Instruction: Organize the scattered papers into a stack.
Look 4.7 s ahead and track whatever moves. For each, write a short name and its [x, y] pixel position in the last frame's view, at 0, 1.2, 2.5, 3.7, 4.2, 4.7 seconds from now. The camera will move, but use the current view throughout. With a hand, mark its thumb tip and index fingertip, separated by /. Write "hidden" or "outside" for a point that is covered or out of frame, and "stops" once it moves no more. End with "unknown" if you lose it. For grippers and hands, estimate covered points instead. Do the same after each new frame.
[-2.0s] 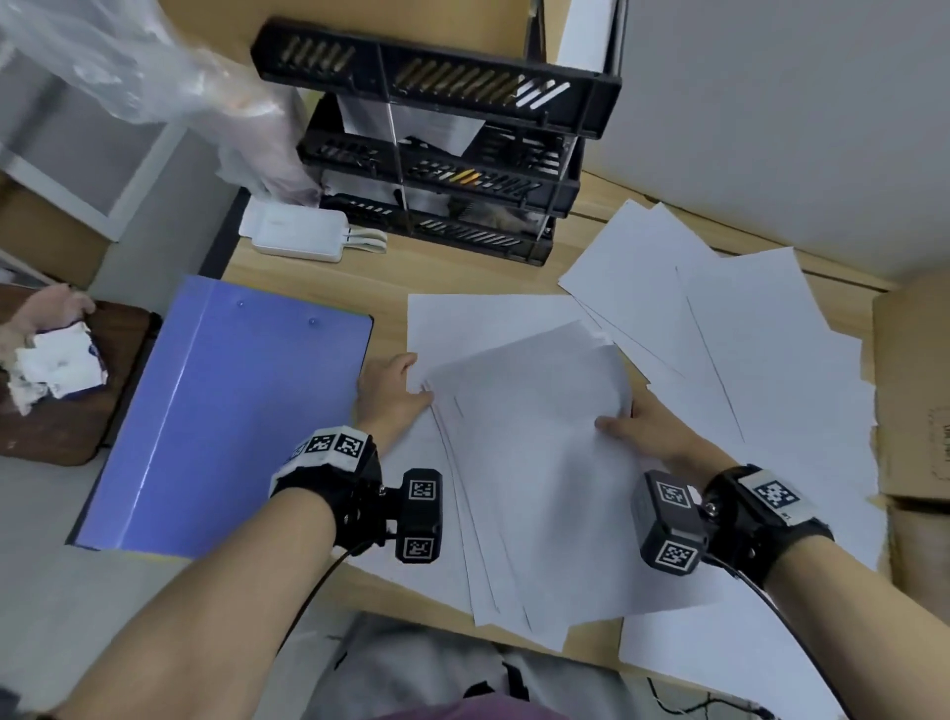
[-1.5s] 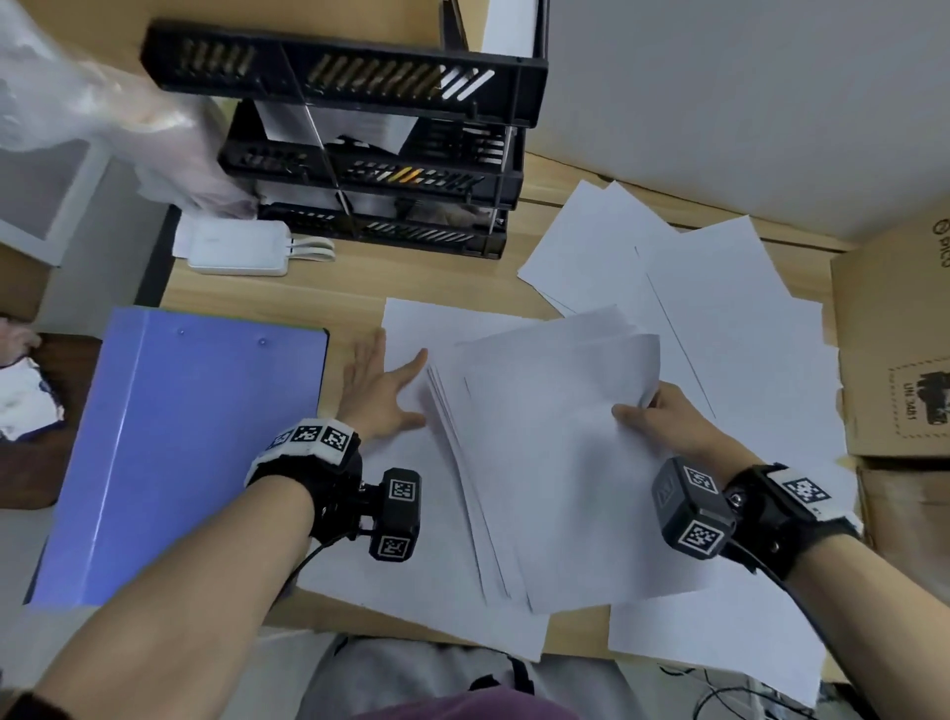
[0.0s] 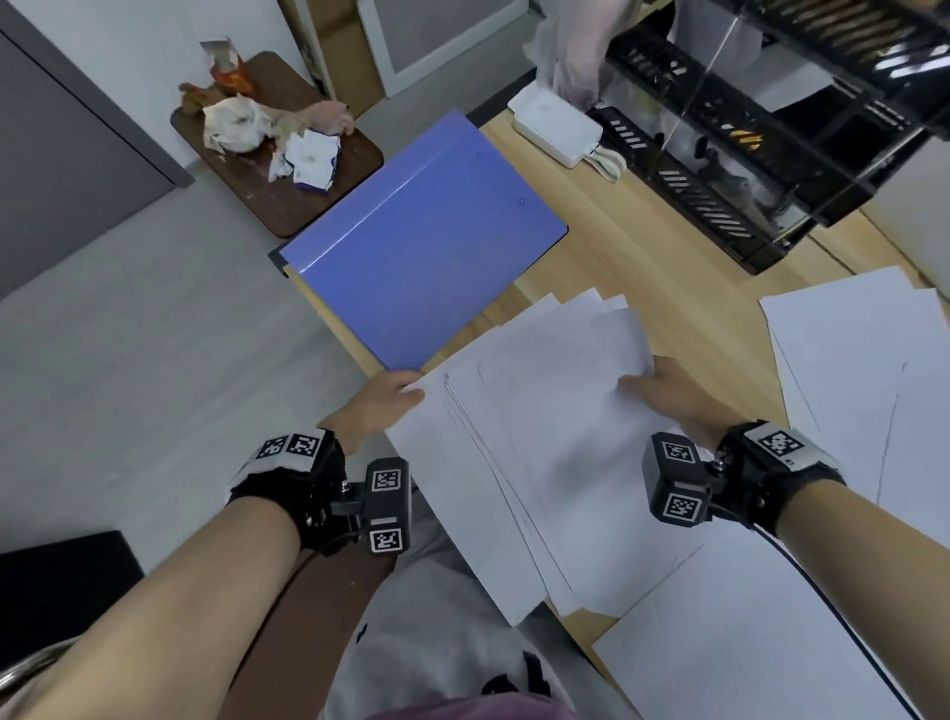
stack of white paper: [546, 445] [564, 388] [724, 268] [726, 274] [721, 265] [718, 264]
left hand: [420, 390]/[433, 389] [537, 293]/[556, 273] [663, 237]/[671, 193] [663, 247]/[674, 202] [639, 222]/[657, 203] [618, 221]/[632, 227]
right hand: [626, 386]/[612, 380] [631, 360]/[623, 352] [804, 303]/[810, 283] [807, 319]/[815, 283] [798, 314]/[794, 288] [816, 309]/[791, 293]

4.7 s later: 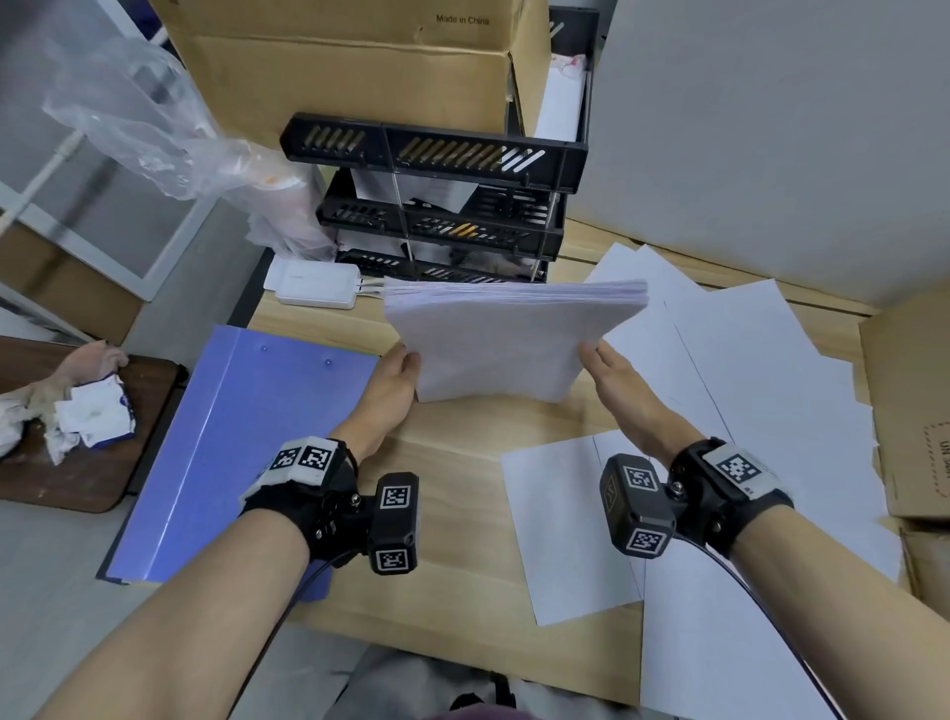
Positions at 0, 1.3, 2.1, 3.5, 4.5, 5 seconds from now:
stack of white paper: [505, 338] [415, 408] stops
bunch of white paper sheets: [705, 327] [705, 327] [709, 315] [662, 316] [689, 351] [706, 334]
left hand: [413, 349]/[428, 343] [541, 394]/[545, 389] [613, 353]/[601, 343] [597, 373]/[578, 364] [617, 343]/[614, 315] [618, 296]/[633, 282]
right hand: [584, 339]/[564, 331] [685, 471]/[672, 460] [695, 406]/[685, 382] [707, 332]/[693, 317] [753, 389]/[764, 358] [770, 391]/[766, 357]

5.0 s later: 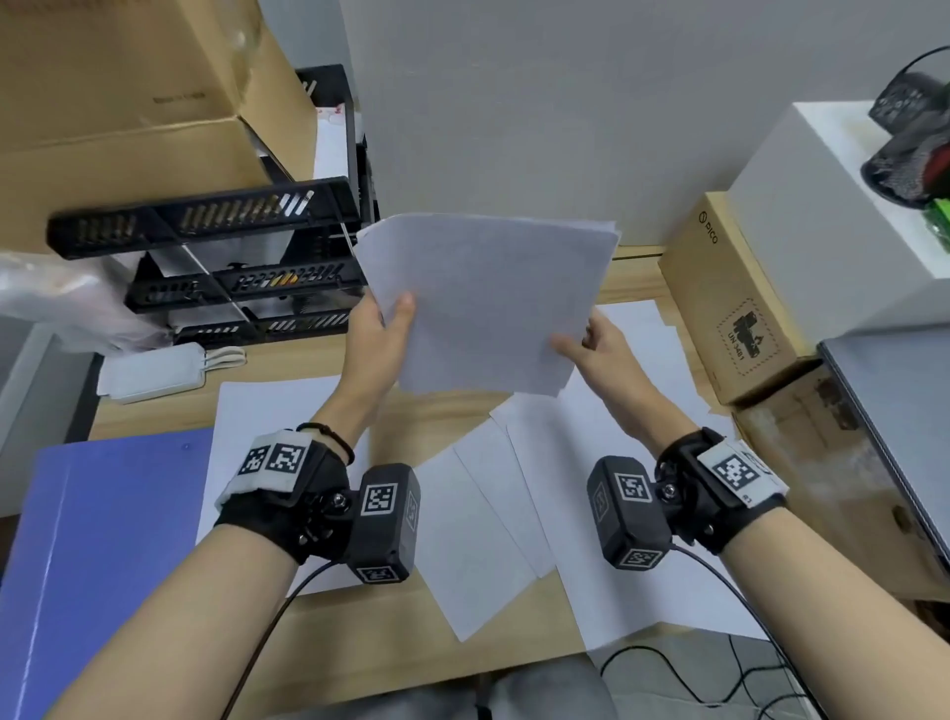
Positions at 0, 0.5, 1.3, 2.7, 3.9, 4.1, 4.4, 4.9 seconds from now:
bunch of white paper sheets: [487, 304] [587, 459] [610, 475] [597, 299] [574, 441] [568, 487] [553, 496] [574, 512]
few loose white sheets: [478, 523] [478, 523] [478, 523] [478, 523] [478, 523] [478, 523] [473, 611] [478, 603]
left hand: [405, 295]/[414, 280] [489, 402]/[495, 397] [511, 429]/[512, 421] [530, 337]/[526, 328] [498, 393]/[498, 381] [481, 438]/[466, 431] [472, 470]/[462, 464] [462, 468]/[462, 459]
right hand: [555, 335]/[547, 309] [660, 439]/[648, 446] [650, 474]/[650, 474] [637, 336]/[636, 318] [613, 438]/[605, 443] [624, 493]/[617, 500] [595, 493]/[589, 504] [633, 521]/[627, 523]

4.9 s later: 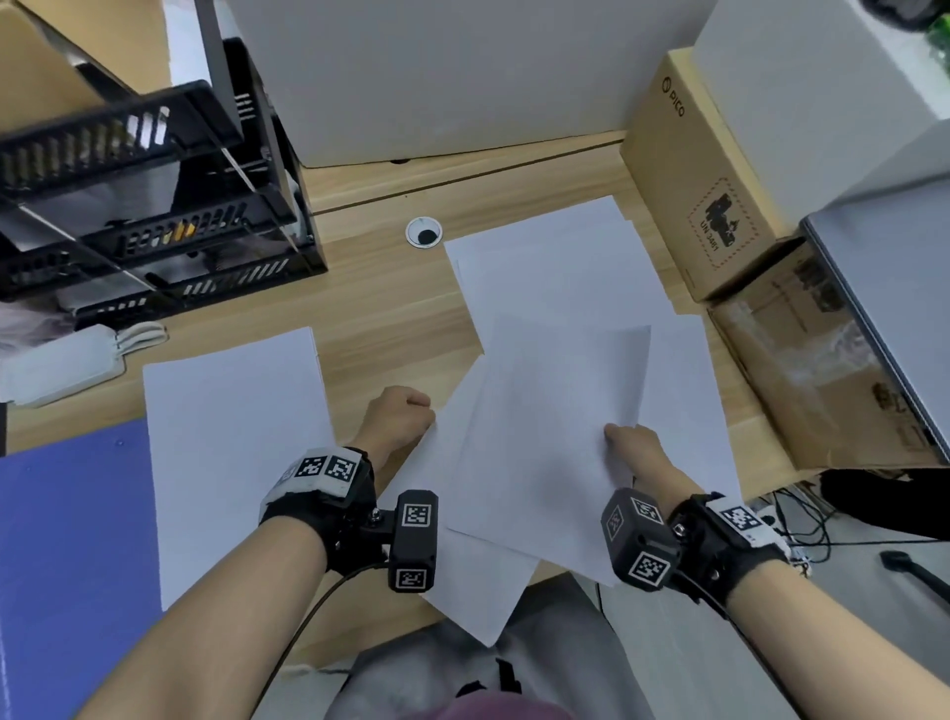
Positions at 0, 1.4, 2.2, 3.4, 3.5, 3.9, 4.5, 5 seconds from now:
bunch of white paper sheets: [549, 442] [538, 397] [583, 329] [543, 332] [537, 332] [491, 352] [341, 272] [458, 394]
overlapping white sheets: [683, 416] [683, 416] [683, 416] [683, 416] [683, 416] [683, 416] [568, 369] [585, 396]
left hand: [429, 415]/[429, 405] [471, 321]/[492, 332] [475, 295]/[474, 268] [489, 341]/[478, 336] [487, 338]/[475, 335] [434, 362]/[436, 346] [303, 331]/[292, 301] [411, 405]/[410, 392]
right hand: [611, 437]/[606, 439] [582, 376]/[597, 372] [627, 308]/[632, 311] [591, 319]/[581, 313] [584, 318]/[574, 317] [550, 333]/[546, 328] [536, 345]/[532, 348] [602, 359]/[596, 335]

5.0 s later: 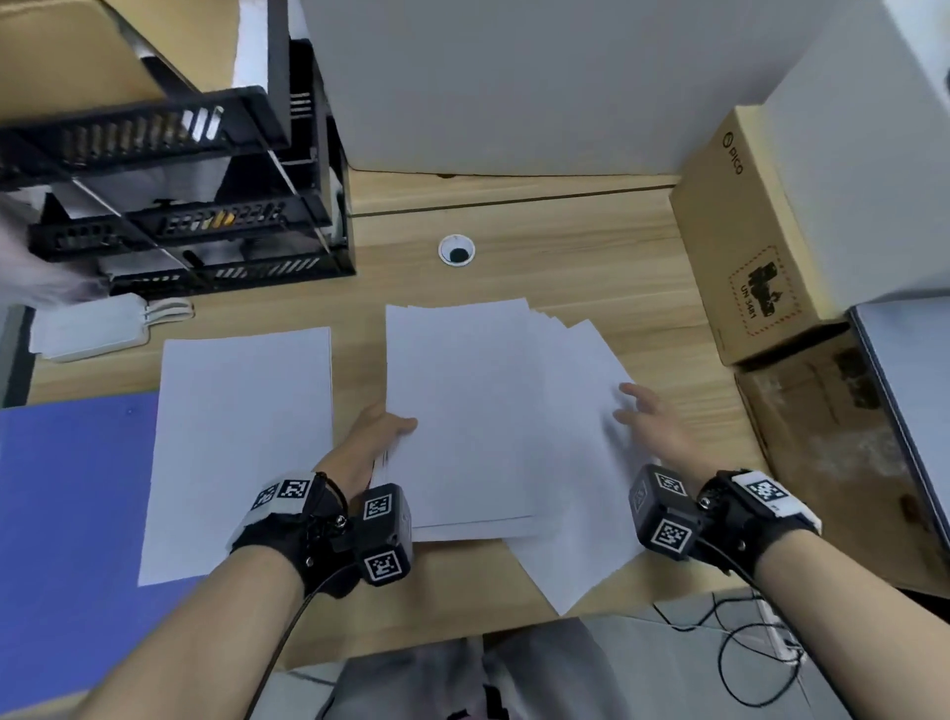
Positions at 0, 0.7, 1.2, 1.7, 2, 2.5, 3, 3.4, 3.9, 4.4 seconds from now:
bunch of white paper sheets: [463, 419] [490, 403] [494, 391] [523, 416] [526, 419] [551, 415] [546, 438] [545, 444] [518, 426] [446, 327]
overlapping white sheets: [586, 460] [595, 456] [601, 444] hidden hidden hidden hidden hidden hidden hidden
left hand: [414, 422]/[416, 407] [422, 412]/[430, 390] [424, 404]/[433, 385] [443, 411]/[451, 421] [463, 417]/[474, 419] [456, 406]/[449, 394] [458, 415]/[464, 420] [452, 416]/[456, 424] [458, 421]/[438, 400] [360, 344]/[364, 301]
right hand: [617, 411]/[616, 384] [589, 434]/[605, 434] [604, 418]/[597, 410] [603, 413]/[590, 412] [587, 405]/[594, 404] [624, 409]/[608, 388] [602, 405]/[595, 392] [588, 419]/[586, 411] [571, 413]/[558, 396] [548, 365]/[527, 326]

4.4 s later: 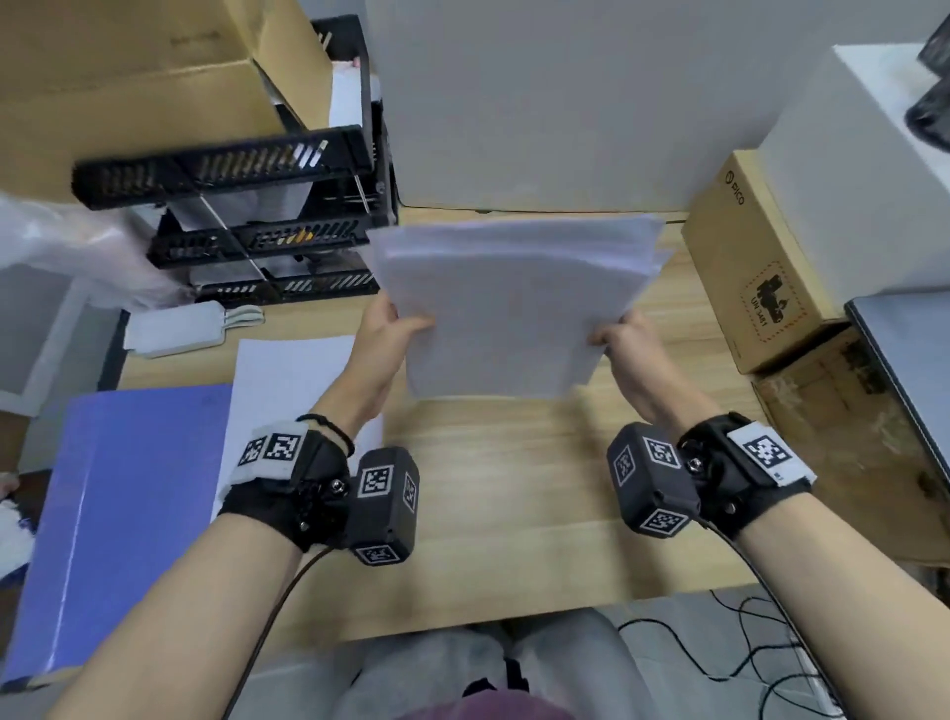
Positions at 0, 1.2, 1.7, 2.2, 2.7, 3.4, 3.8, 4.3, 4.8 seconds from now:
stack of white paper: [289, 408] [289, 408] [289, 408] [289, 408] [289, 408] [289, 408] [294, 417] [300, 429] [306, 441]
bunch of white paper sheets: [508, 309] [485, 301] [496, 314] [488, 313] [502, 307] [449, 428] [319, 409] [310, 434] [314, 432]
left hand: [437, 320]/[442, 285] [427, 323]/[429, 308] [438, 339]/[442, 313] [425, 347]/[424, 314] [433, 336]/[436, 314] [369, 414]/[373, 403] [232, 404]/[240, 390] [221, 398]/[224, 373] [270, 365]/[259, 351]
right hand: [591, 346]/[575, 308] [552, 304]/[531, 299] [566, 302]/[544, 279] [553, 314]/[535, 296] [575, 311]/[558, 303] [515, 407]/[512, 423] [397, 399]/[388, 413] [386, 406]/[375, 411] [395, 405]/[382, 421]

